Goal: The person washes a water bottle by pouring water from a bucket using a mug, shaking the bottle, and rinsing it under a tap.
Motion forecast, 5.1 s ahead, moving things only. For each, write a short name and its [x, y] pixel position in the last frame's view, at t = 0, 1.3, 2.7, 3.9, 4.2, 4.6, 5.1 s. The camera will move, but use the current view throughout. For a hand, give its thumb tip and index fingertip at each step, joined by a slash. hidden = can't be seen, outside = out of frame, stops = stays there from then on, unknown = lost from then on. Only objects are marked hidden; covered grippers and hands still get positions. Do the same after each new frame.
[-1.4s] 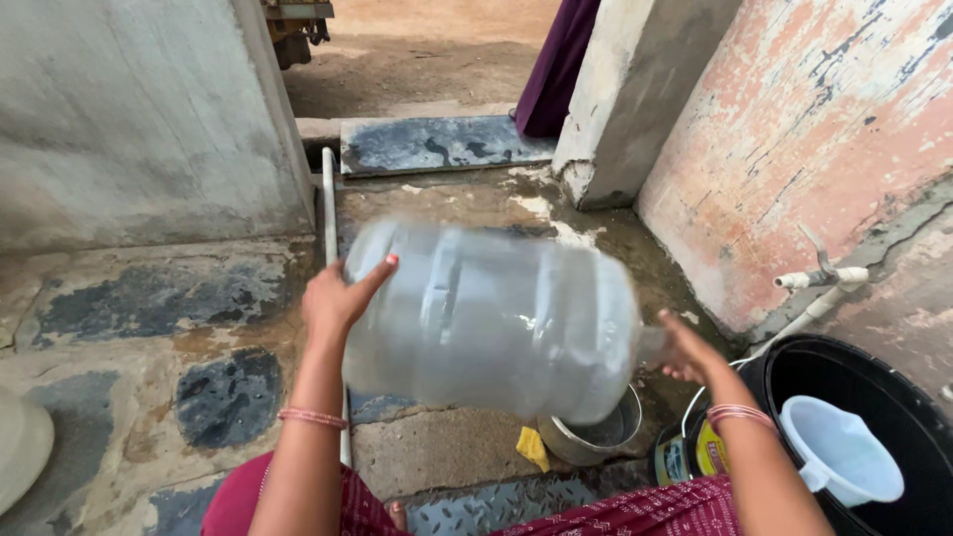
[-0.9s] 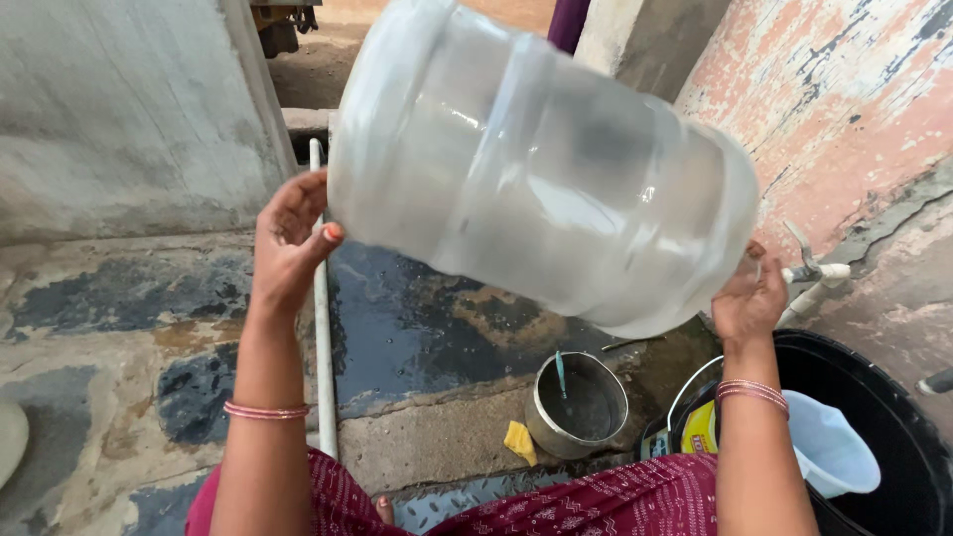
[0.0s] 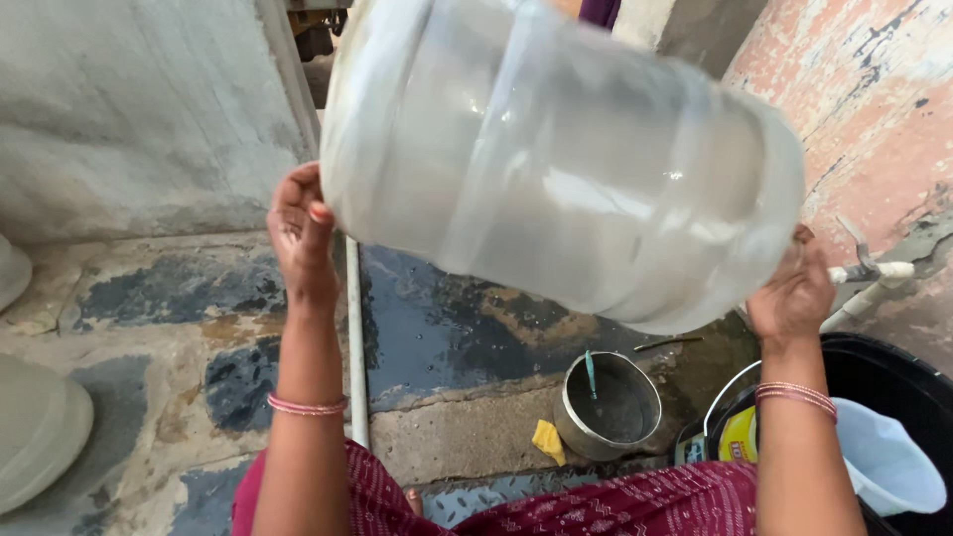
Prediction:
large clear plastic water bottle: [558, 161] [550, 186] [505, 335] [513, 255] [546, 172] [525, 233] [589, 188]
left hand: [343, 204]/[337, 164] [411, 252]/[360, 178] [397, 255]/[354, 270] [382, 246]/[355, 236] [365, 254]/[321, 171] [389, 231]/[366, 215] [392, 240]/[393, 214]
right hand: [804, 235]/[778, 231] [781, 250]/[739, 241] [671, 301]/[657, 343] [725, 255]/[706, 266] [791, 211]/[760, 198] [731, 246]/[706, 268] [858, 234]/[849, 221]

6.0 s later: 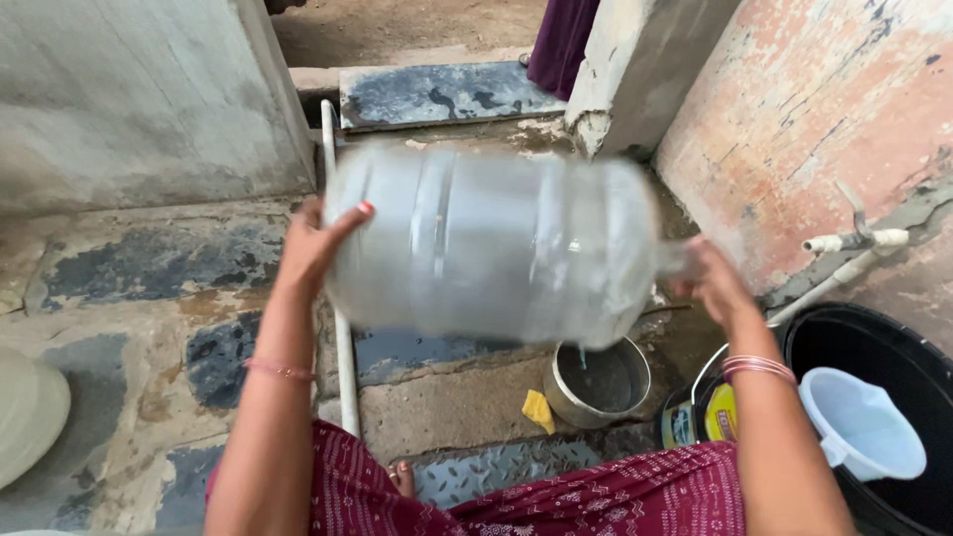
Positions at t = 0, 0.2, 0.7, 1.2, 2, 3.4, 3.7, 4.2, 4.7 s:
large clear plastic water bottle: [494, 247] [528, 138] [504, 258] [547, 138] [507, 319] [496, 294] [544, 126] [521, 261] [525, 226]
left hand: [366, 214]/[335, 209] [308, 208]/[286, 143] [388, 219]/[339, 215] [314, 198]/[319, 151] [406, 246]/[366, 273] [396, 232]/[351, 242] [336, 204]/[312, 139] [389, 216]/[367, 214] [396, 204]/[364, 186]
right hand: [698, 238]/[679, 247] [774, 205]/[759, 191] [698, 257]/[677, 284] [812, 220]/[787, 210] [669, 287]/[663, 330] [672, 273]/[662, 308] [812, 200]/[780, 192] [738, 245]/[721, 250] [746, 225]/[733, 225]

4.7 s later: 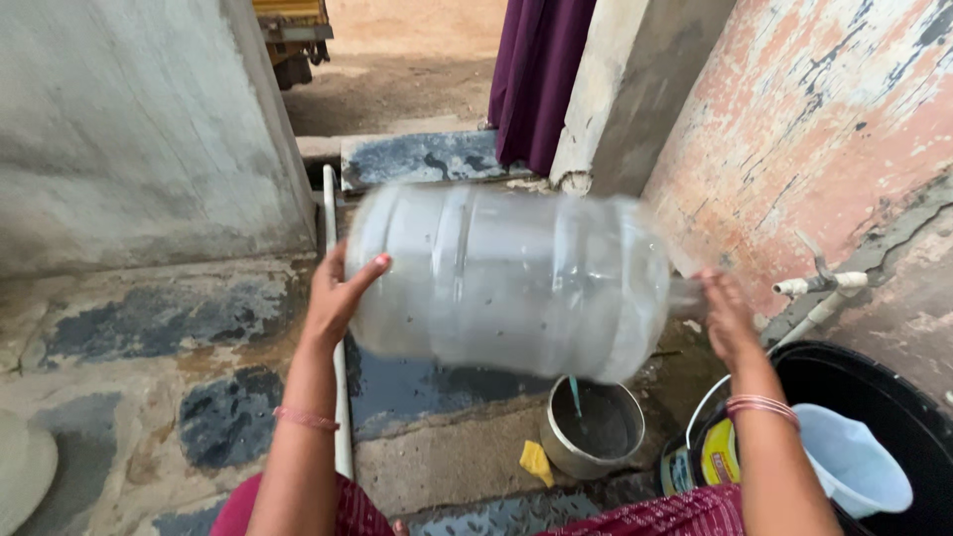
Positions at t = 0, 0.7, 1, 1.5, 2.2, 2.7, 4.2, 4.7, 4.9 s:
large clear plastic water bottle: [509, 280] [511, 315] [500, 342] [497, 350] [492, 345] [537, 209] [486, 365] [517, 272] [500, 339]
left hand: [390, 263]/[359, 247] [396, 273]/[366, 269] [389, 289]/[351, 300] [389, 290]/[349, 303] [394, 287]/[347, 293] [376, 311]/[333, 224] [393, 299]/[341, 309] [379, 276]/[357, 248] [393, 289]/[348, 292]
right hand: [710, 274]/[699, 274] [708, 296]/[688, 306] [673, 311]/[663, 330] [666, 315]/[658, 341] [652, 323]/[650, 354] [759, 262]/[737, 248] [651, 331]/[643, 353] [708, 296]/[692, 297] [671, 322]/[650, 344]

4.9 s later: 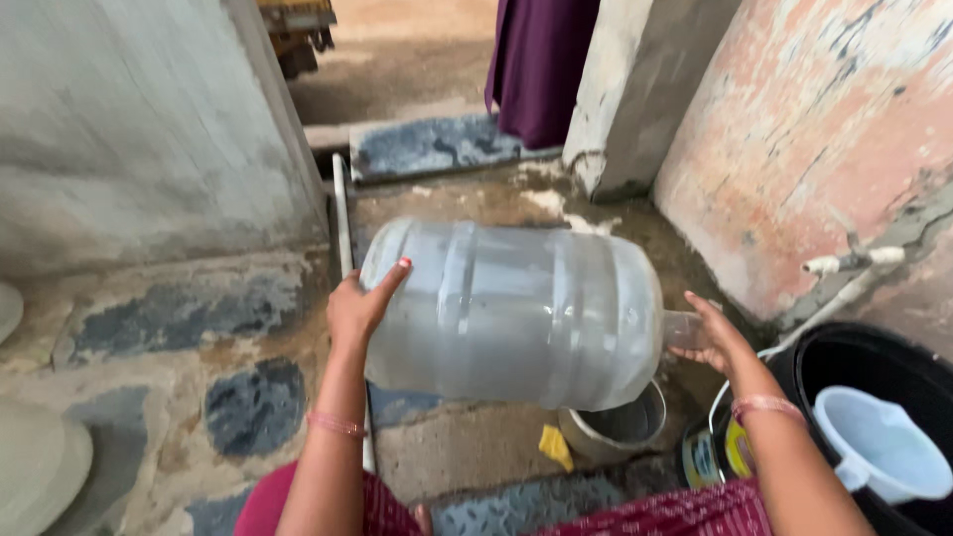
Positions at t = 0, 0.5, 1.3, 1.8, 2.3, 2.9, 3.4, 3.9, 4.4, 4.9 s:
large clear plastic water bottle: [514, 314] [533, 202] [521, 207] [521, 248] [514, 246] [522, 255] [524, 197] [532, 243] [551, 217] [530, 217]
left hand: [402, 265]/[358, 269] [352, 252]/[336, 218] [328, 235]/[341, 232] [385, 247]/[354, 249] [382, 240]/[353, 235] [400, 245]/[359, 232] [358, 229]/[341, 203] [399, 242]/[366, 215] [391, 240]/[374, 222] [397, 240]/[358, 203]
right hand: [693, 294]/[669, 316] [801, 246]/[757, 244] [792, 233]/[779, 217] [762, 231]/[738, 234] [731, 251]/[714, 248] [733, 257]/[706, 269] [786, 241]/[762, 233] [741, 250]/[721, 255] [773, 237]/[769, 241] [741, 250]/[718, 269]

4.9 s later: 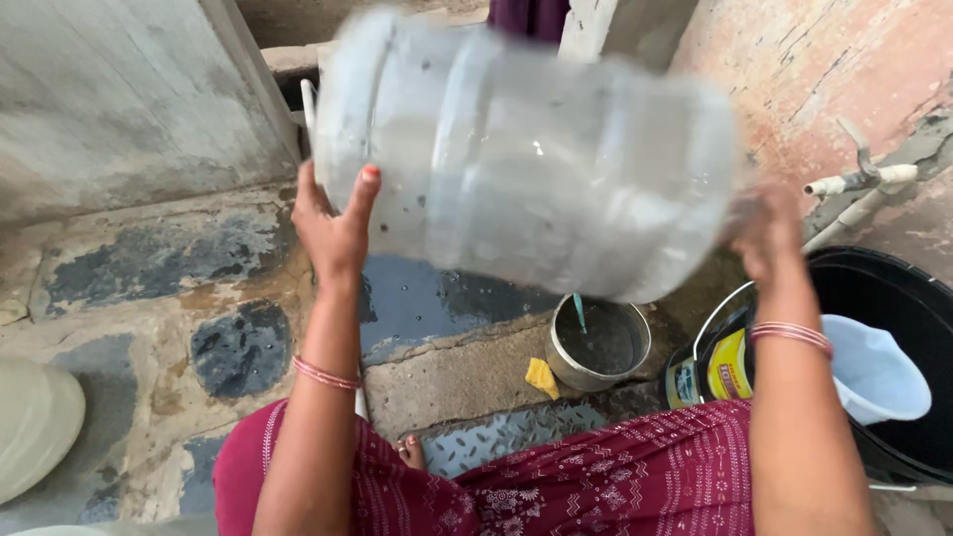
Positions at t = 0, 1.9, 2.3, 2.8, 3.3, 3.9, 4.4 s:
large clear plastic water bottle: [521, 161] [696, 100] [650, 104] [700, 139] [742, 76] [741, 75] [723, 133]
right hand: [750, 189]/[725, 211] [599, 212]/[579, 200] [605, 240]/[588, 226] [630, 261]/[617, 252] [665, 252]/[648, 236] [663, 227]/[649, 214] [663, 275]/[649, 260]

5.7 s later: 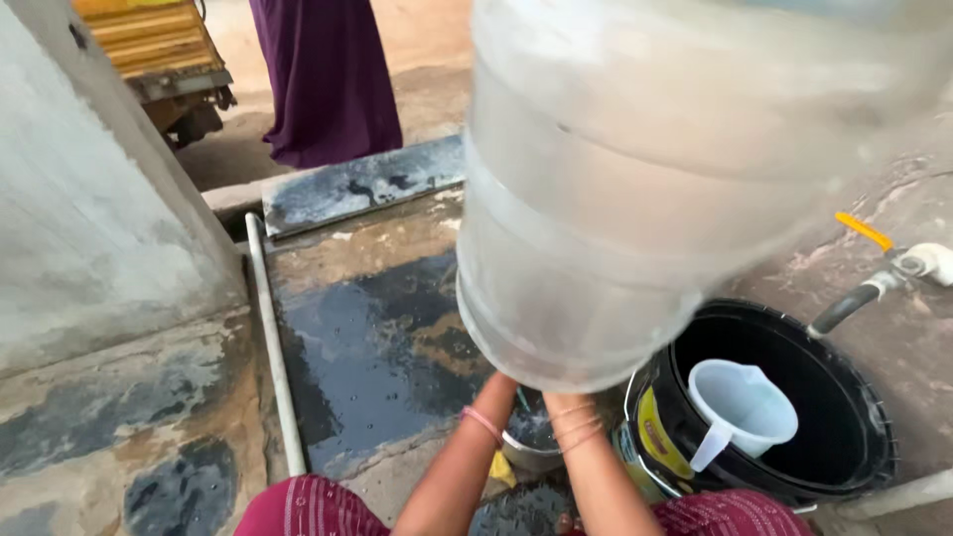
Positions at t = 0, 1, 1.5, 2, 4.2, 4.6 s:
large clear plastic water bottle: [640, 171] [505, 169] [371, 271] [418, 380] [425, 392] [424, 391]
left hand: [556, 328]/[544, 304] [573, 295]/[559, 284] [476, 265]/[490, 263] [391, 322]/[432, 299] [395, 351]/[393, 349] [437, 347]/[391, 317]
right hand: [560, 300]/[547, 288] [584, 316]/[568, 306] [548, 345]/[551, 335] [763, 208]/[805, 178] unknown

